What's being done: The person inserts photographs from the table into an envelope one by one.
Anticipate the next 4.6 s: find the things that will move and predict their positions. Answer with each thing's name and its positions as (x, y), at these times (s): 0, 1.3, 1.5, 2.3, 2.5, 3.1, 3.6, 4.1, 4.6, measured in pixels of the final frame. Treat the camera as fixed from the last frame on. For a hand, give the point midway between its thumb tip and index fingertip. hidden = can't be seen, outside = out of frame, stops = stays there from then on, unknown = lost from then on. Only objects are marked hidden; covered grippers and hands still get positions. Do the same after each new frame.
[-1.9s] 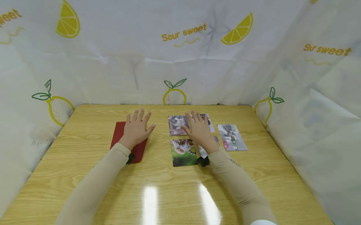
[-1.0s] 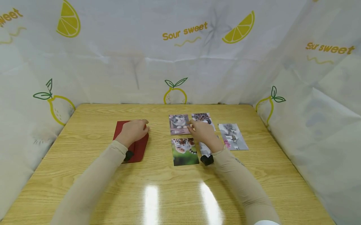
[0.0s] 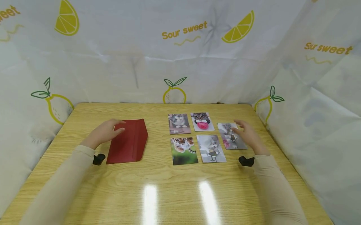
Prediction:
red envelope: (127, 141) (127, 141) (127, 141) (127, 141) (128, 141) (133, 141) (140, 140) (144, 139) (144, 139)
left hand: (128, 127) (123, 136) (123, 136) (124, 136) (124, 136) (129, 136) (136, 135) (141, 134) (141, 134)
right hand: (238, 124) (239, 132) stops

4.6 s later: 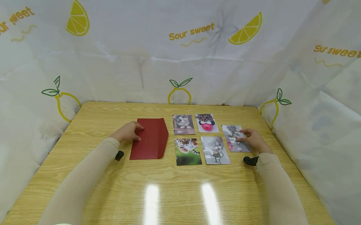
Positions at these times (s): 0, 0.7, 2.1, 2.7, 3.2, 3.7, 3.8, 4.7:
gray cat photo with pink flower: (236, 138) (236, 138) (237, 138) (238, 135) (229, 124) (200, 127) (195, 128) (171, 134)
right hand: (243, 136) (243, 135) (245, 136) (249, 129) (243, 118) (214, 120) (209, 121) (184, 128)

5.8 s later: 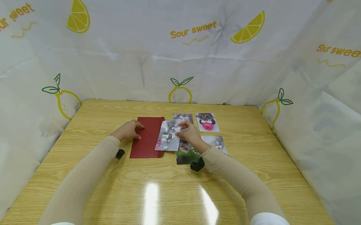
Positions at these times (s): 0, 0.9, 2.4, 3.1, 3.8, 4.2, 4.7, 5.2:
gray cat photo with pink flower: (168, 135) (166, 137) (164, 137) (163, 138) (161, 137) stops
right hand: (181, 131) (178, 132) (176, 132) (173, 132) (172, 133) (169, 133) (168, 133) (165, 133)

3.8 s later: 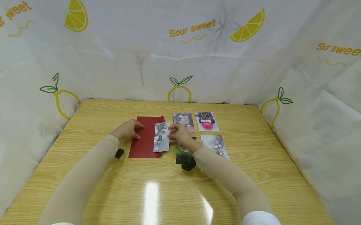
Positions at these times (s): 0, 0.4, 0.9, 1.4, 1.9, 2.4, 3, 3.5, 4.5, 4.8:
right hand: (171, 133) (168, 132) (167, 133) (165, 133) (163, 132) (161, 132) (160, 133) (159, 134) (169, 126) (192, 121)

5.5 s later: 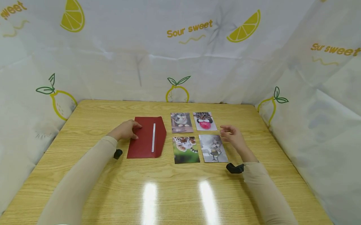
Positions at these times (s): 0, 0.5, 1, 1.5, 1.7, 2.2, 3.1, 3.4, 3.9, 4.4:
gray cat with glass photo: (213, 148) (213, 148) (213, 148) (213, 148) (213, 148) (214, 148) (212, 131) (201, 127) (182, 126) (168, 132)
right hand: (225, 129) (226, 135) (224, 138) (222, 138) (223, 138) (225, 135) (228, 124) (218, 121) (198, 121) (184, 124)

